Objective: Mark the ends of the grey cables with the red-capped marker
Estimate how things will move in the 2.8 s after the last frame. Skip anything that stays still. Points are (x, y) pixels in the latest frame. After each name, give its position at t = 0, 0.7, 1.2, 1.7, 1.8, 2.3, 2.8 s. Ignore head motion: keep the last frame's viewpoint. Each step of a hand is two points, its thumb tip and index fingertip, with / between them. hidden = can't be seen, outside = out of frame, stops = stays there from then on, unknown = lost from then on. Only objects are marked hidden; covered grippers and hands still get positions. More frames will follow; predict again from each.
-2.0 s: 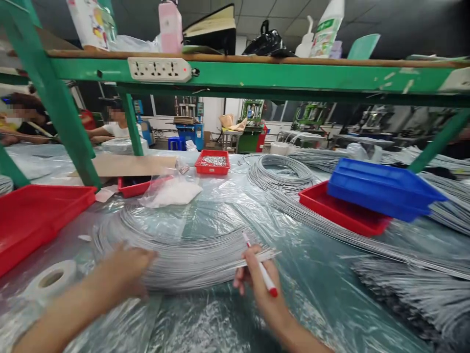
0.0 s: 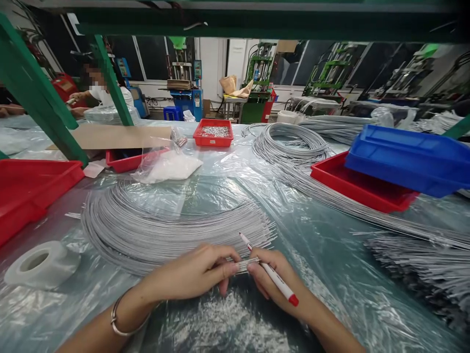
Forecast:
small bunch of grey cables: (147, 271) (145, 268) (146, 272) (143, 272) (142, 273) (141, 276) (129, 274)
left hand: (242, 267)/(240, 276) (240, 261)/(235, 276) (240, 267)/(237, 276) (241, 267)/(233, 277) (240, 273)/(236, 284) (242, 278)/(238, 283) (239, 261)/(231, 278)
right hand: (244, 273)/(257, 283) (244, 278)/(249, 278) (241, 273)/(250, 285) (240, 276)/(252, 289) (240, 275)/(251, 289) (241, 265)/(255, 281) (255, 259)/(248, 236)

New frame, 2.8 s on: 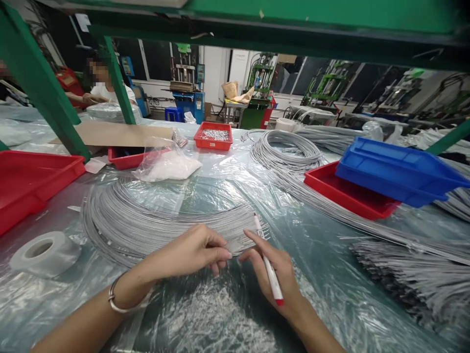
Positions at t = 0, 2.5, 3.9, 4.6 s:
white marker with red cap: (268, 262) (267, 271) (318, 287) outside
small bunch of grey cables: (132, 263) (192, 253) (138, 278) (140, 275)
right hand: (247, 254)/(242, 232) (251, 267)/(267, 281) (303, 272)/(298, 233) (270, 340)/(269, 330)

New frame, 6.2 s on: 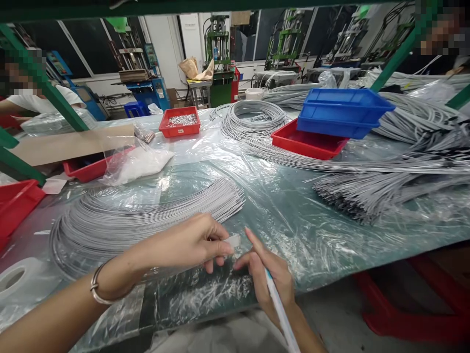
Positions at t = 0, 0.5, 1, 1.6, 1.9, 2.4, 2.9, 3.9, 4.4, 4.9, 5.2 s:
white marker with red cap: (279, 309) (257, 265) (268, 280) (292, 308) (288, 305) (288, 305) (290, 308) hidden hidden (329, 195) (288, 178)
small bunch of grey cables: (99, 272) (176, 222) (178, 239) (134, 265) (134, 266) (134, 266) (132, 266) (129, 286) (164, 244) (188, 215) (163, 168)
left hand: (237, 249)/(224, 265) (238, 243)/(224, 255) (240, 248)/(228, 259) (246, 263)/(230, 273) (245, 265)/(232, 275) (245, 265)/(232, 275) (246, 265)/(232, 277) (272, 299)/(274, 318) unknown
right hand: (249, 252)/(245, 226) (240, 251)/(236, 224) (244, 258)/(238, 231) (262, 269)/(258, 271) (258, 267)/(253, 267) (258, 265)/(254, 271) (257, 267)/(257, 279) unknown

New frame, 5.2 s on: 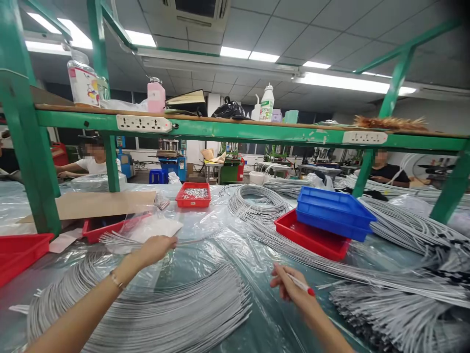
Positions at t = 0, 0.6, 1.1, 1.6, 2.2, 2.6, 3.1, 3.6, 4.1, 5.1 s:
white marker with red cap: (296, 281) (307, 299) (293, 302) (291, 296) outside outside outside outside outside outside
small bunch of grey cables: (173, 242) (172, 254) stops
small bunch of grey cables: hidden hidden hidden (146, 323) (147, 311) (145, 282) outside outside outside outside
left hand: (173, 244)/(171, 249) (169, 276)/(162, 287) (162, 323)/(152, 334) (159, 323)/(149, 329) (162, 300)/(151, 313) (151, 284)/(141, 292) outside unknown
right hand: (270, 262)/(271, 272) (277, 267)/(275, 277) (271, 275)/(269, 283) (274, 274)/(271, 279) outside outside outside outside outside outside

